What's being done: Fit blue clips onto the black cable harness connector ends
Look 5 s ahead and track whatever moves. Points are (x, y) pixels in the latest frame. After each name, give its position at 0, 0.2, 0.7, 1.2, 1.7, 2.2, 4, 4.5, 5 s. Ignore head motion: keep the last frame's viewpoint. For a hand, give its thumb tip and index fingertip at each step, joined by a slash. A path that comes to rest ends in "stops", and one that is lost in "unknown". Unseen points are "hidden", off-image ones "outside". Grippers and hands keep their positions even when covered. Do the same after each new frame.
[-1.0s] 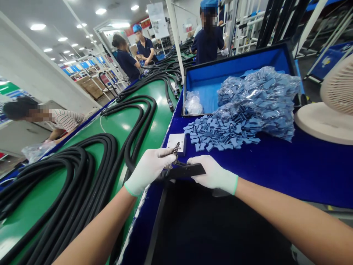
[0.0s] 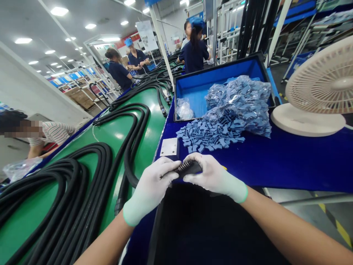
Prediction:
black cable harness: (185, 169) (187, 171) (190, 171) (136, 148) (142, 126) (147, 125) (124, 195) stops
black cable harness: hidden hidden hidden hidden hidden hidden (80, 212) (176, 193) (173, 179)
blue plastic clip: hidden hidden hidden hidden (227, 138) (160, 140) (118, 214) stops
left hand: (176, 173)/(184, 166) (177, 175)/(187, 172) (187, 180)/(184, 174) (152, 142)/(152, 138) (157, 126)/(156, 124) (160, 130)/(159, 127) unknown
right hand: (186, 180)/(184, 166) (185, 185)/(179, 161) (192, 182)/(190, 166) (221, 145)/(223, 142) (224, 141)/(222, 137) (164, 144)/(167, 146) (119, 254)/(114, 210) (189, 201)/(180, 191) (207, 169)/(204, 168)

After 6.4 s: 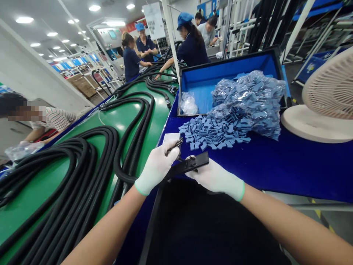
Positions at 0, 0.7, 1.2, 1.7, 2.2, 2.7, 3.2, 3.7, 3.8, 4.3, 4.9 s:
black cable harness: (183, 166) (191, 163) (199, 167) (187, 161) (134, 132) (145, 118) (144, 119) (136, 122) (102, 136) (116, 206) (116, 206)
yellow-handled pliers: (190, 166) (202, 163) (210, 161) stops
blue plastic clip: hidden hidden hidden hidden hidden (223, 139) (158, 134) (152, 138) (118, 163) outside outside
left hand: (179, 148)/(182, 140) (186, 159)/(188, 147) (192, 169)/(199, 163) (193, 177)/(192, 177) (152, 132)/(148, 128) (160, 122)/(159, 119) (160, 124)/(159, 120) (155, 122)/(156, 120) (124, 139)/(133, 141) outside outside
right hand: (188, 169)/(186, 172) (202, 171)/(199, 152) (198, 181)/(195, 162) (205, 175)/(212, 161) (219, 148)/(225, 146) (221, 141)/(222, 139) (162, 138)/(164, 140) (158, 144)/(165, 144) (158, 143)/(164, 144) (162, 147)/(164, 146) (136, 190)/(131, 173)

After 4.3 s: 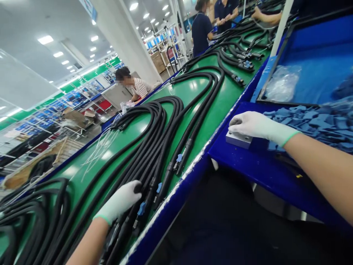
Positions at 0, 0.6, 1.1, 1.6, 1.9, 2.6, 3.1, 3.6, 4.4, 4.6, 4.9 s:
black cable harness: (128, 212) (110, 158) (250, 164) (262, 189) (268, 171) (276, 170) (279, 161) (273, 152) (319, 167) (324, 173) (312, 162)
yellow-handled pliers: (295, 173) (295, 173) (295, 173) (301, 168) (286, 163) (268, 160) (266, 152) (275, 158) (287, 169) stops
left hand: (143, 197)/(145, 188) (106, 140)/(113, 140) (221, 156)/(231, 147) (262, 163)/(257, 158) (262, 148)/(257, 142) (270, 148)/(268, 144) (286, 136)/(287, 128) (295, 138)/(297, 126) (302, 166)/(316, 172) (305, 173)/(324, 168) (295, 169)/(292, 155)
right hand: (231, 129)/(232, 129) (207, 160)/(201, 143) (274, 196)/(258, 191) (331, 187)/(337, 190) (321, 188)/(304, 178) (301, 182)/(284, 172) (293, 178)/(288, 167) (293, 172)/(289, 171) (303, 183)/(309, 155) (306, 191)/(309, 164) (325, 179)/(334, 161)

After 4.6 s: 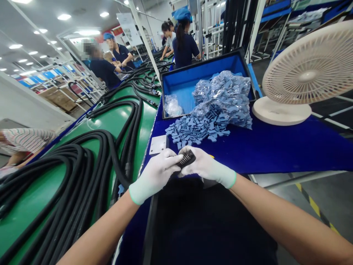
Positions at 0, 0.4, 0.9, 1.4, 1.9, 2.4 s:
black cable harness: (185, 160) (181, 156) (123, 138) (126, 125) (133, 125) (114, 135)
blue plastic clip: hidden hidden hidden (215, 137) (151, 140) (136, 148)
left hand: (179, 165)/(184, 157) (179, 164)/(176, 156) (140, 135)/(137, 132) (142, 126)/(140, 122) (146, 128)/(146, 125) (119, 133)/(119, 130)
right hand: (182, 175)/(180, 158) (183, 164)/(185, 151) (210, 140)/(217, 138) (212, 140)/(212, 136) (153, 143)/(156, 145) (147, 150)/(152, 148)

